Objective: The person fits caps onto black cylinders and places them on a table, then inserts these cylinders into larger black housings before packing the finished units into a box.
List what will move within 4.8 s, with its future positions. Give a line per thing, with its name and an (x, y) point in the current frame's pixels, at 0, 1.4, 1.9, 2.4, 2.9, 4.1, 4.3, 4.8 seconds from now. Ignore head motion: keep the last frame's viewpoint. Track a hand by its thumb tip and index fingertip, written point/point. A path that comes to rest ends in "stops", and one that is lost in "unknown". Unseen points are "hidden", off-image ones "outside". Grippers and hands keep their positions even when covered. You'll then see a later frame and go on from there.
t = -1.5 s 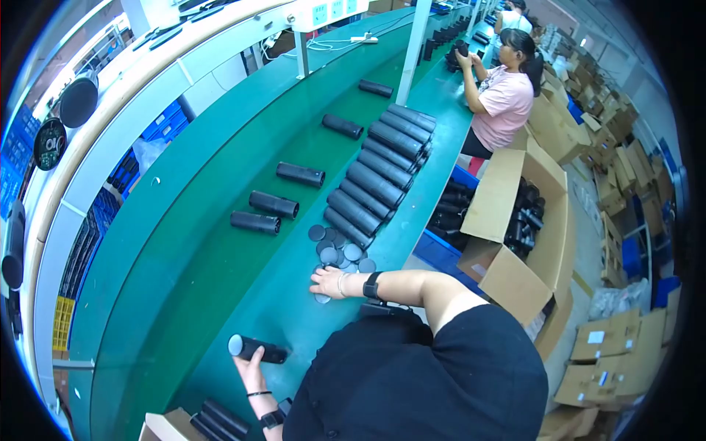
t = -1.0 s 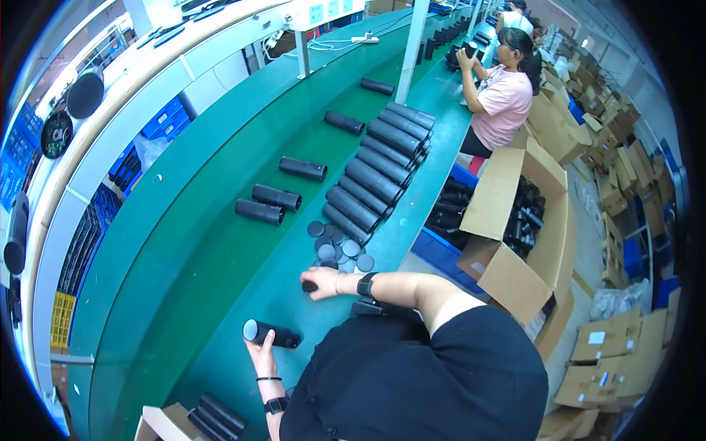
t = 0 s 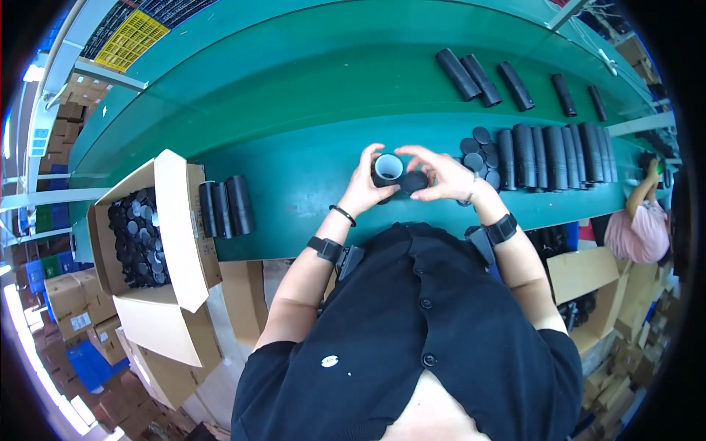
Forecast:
black cylinder: (387, 174) (402, 176) (401, 177) (396, 178) (386, 190) (417, 81) (421, 80) (453, 73)
round black cap: (414, 182) (405, 170) (405, 170) (399, 171) (384, 186) hidden hidden hidden
left hand: (398, 188)/(381, 145) (413, 188)/(401, 155) (415, 187)/(404, 160) (409, 181)/(401, 160) (401, 194)/(390, 157) (315, 187)/(320, 185) (312, 198)/(317, 197) (368, 169)/(372, 171)
right hand: (418, 200)/(400, 152) (413, 187)/(401, 155) (415, 186)/(401, 160) (405, 187)/(392, 163) (388, 183)/(377, 175) (425, 109)/(437, 83) (425, 109)/(437, 80) (475, 210)/(474, 204)

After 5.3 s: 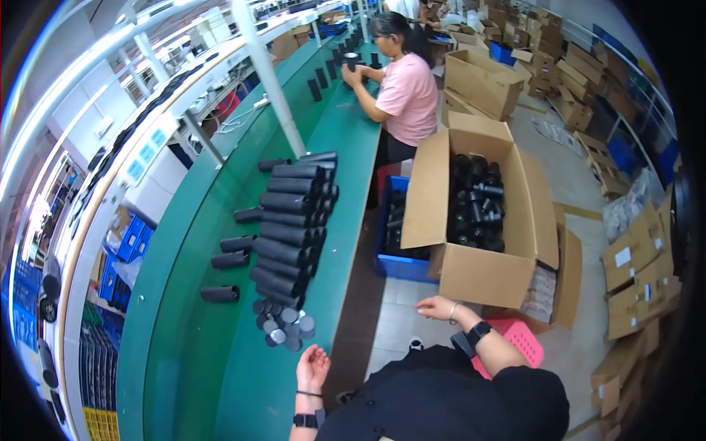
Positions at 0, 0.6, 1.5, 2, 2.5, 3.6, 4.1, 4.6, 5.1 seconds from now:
black housing with ring: hidden (486, 192) (474, 208) (468, 197) (467, 191) (467, 174) (476, 191) (473, 197) (454, 195)
black housing with ring: hidden (477, 165) (477, 165) (477, 165) (475, 165) (476, 178) (469, 174) (464, 177) (445, 171)
black housing with ring: hidden hidden (490, 184) (490, 184) (490, 184) (490, 184) (481, 196) (485, 197) (490, 189)
left hand: (312, 348)/(315, 348) (431, 245)/(435, 249) (464, 211)/(469, 213) (470, 207)/(467, 213) (475, 203)/(469, 206) (472, 185)/(471, 187) (478, 205)/(474, 208) (476, 211)/(467, 215) (462, 215)/(455, 212)
right hand: (420, 313)/(418, 308) (493, 282)/(491, 273) (478, 225)/(483, 217) (470, 215)/(476, 207) (467, 176)/(479, 168) (468, 204)/(467, 196) (489, 192)/(496, 192) (489, 183)/(494, 183) (494, 169)/(494, 166)

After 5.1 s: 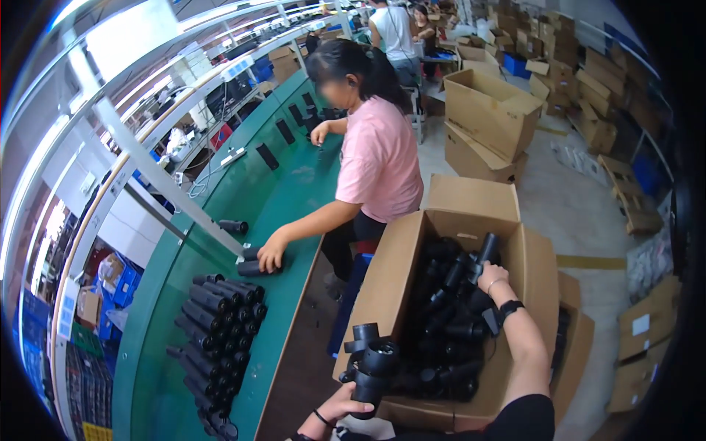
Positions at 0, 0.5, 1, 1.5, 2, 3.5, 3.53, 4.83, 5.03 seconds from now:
black housing with ring: (374, 373) outside outside outside outside outside outside outside outside
black housing with ring: (362, 345) (223, 430) outside outside outside outside outside (148, 423) (148, 423)
black housing with ring: (483, 259) (287, 383) outside outside outside outside outside outside outside
black housing with ring: (474, 303) (349, 418) outside outside outside (148, 407) stops
left hand: (372, 405)/(377, 385) outside outside outside outside outside outside outside outside
right hand: (485, 276)/(488, 268) (327, 395)/(325, 379) outside outside outside outside outside outside/(195, 431) outside

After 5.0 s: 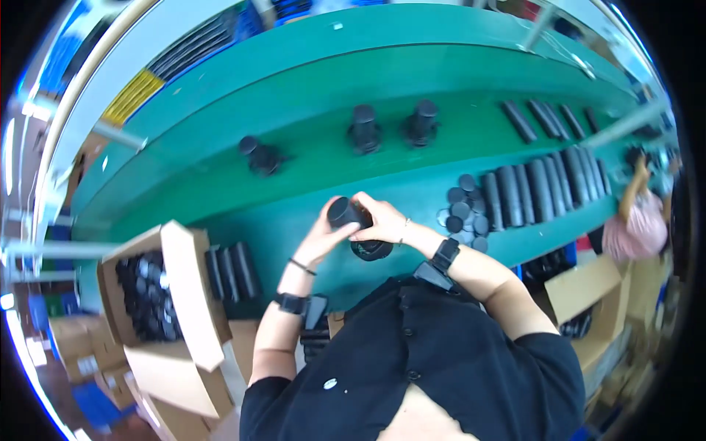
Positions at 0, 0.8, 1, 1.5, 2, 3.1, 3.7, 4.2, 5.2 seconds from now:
black cylinder: (246, 270) (250, 263) (251, 261) (253, 256) (359, 243) (392, 256) (377, 246) (371, 245) (362, 248)
round black cap: hidden hidden hidden hidden hidden (412, 216) (406, 219) (397, 257) (411, 227)
black housing with ring: (360, 227) (214, 182) (230, 168) stops
left hand: (348, 221)/(334, 197) (215, 173)/(193, 182) (239, 185)/(221, 189) (265, 259)/(246, 249) (371, 247)/(356, 218) (404, 265)/(401, 234) (389, 251)/(383, 221) (382, 250)/(368, 226) (375, 249)/(361, 224)
right hand: (356, 236)/(359, 203) (410, 244)/(406, 237) (410, 244)/(406, 237) (398, 256)/(395, 249) (455, 210)/(454, 207) (426, 207)/(420, 201) (409, 234)/(398, 206) (404, 273)/(380, 242) (433, 218)/(403, 207)

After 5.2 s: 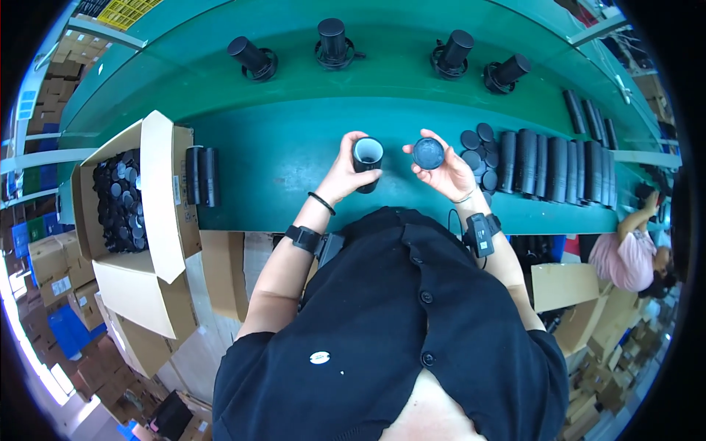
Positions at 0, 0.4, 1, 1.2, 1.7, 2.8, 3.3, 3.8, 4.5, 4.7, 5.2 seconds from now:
black cylinder: (367, 163) (378, 162) (373, 165) (371, 165) (381, 163) (379, 164) (403, 168) (410, 168) (337, 136) (292, 106) (239, 52)
round black cap: (428, 153) (399, 157) (403, 181) (400, 180) (390, 158) (385, 160) (373, 170) (367, 167) hidden hidden hidden
left hand: (379, 170)/(369, 139) (391, 180)/(384, 146) (384, 185)/(385, 149) (385, 184)/(383, 147) (401, 184)/(390, 143) (395, 169)/(389, 147) (381, 178)/(377, 142) (384, 177)/(377, 141) (342, 139)/(337, 125) (326, 118)/(312, 113) (245, 85)/(223, 77)
right hand: (456, 149)/(423, 130) (405, 175)/(395, 140) (409, 195)/(383, 163) (408, 195)/(386, 161) (399, 174)/(388, 144) (393, 179)/(382, 151) (377, 169)/(370, 155) (369, 162)/(360, 153) (361, 177)/(362, 133) (357, 161)/(354, 122) (417, 195)/(416, 187)

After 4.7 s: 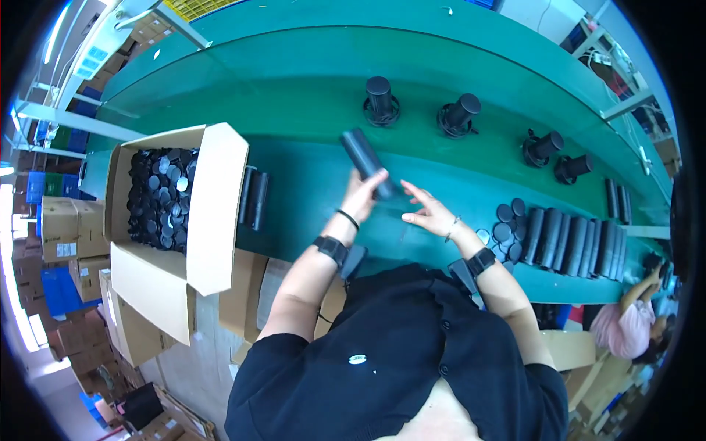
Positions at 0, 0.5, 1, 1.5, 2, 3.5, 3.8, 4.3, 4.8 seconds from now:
black cylinder: (368, 163) (323, 91) (335, 115) stops
black cylinder: (259, 201) (259, 197) (260, 193) (260, 188) (395, 220) (416, 222) (428, 229) stops
round black cap: hidden hidden hidden (482, 249) (481, 242) (462, 229) (444, 228) (456, 257) (445, 229)
left hand: (385, 173)/(370, 164) (305, 118)/(285, 104) (281, 157)/(260, 143) (273, 188)/(257, 173) (383, 214)/(379, 180) (425, 232)/(421, 199) (431, 246)/(434, 212) stops
right hand: (406, 220)/(408, 182) (448, 256)/(449, 248) (470, 258)/(473, 251) (476, 260)/(491, 240) (475, 254)/(487, 236) (471, 234)/(459, 212) (444, 244)/(446, 211) (459, 269)/(441, 228) (448, 245)/(446, 215)

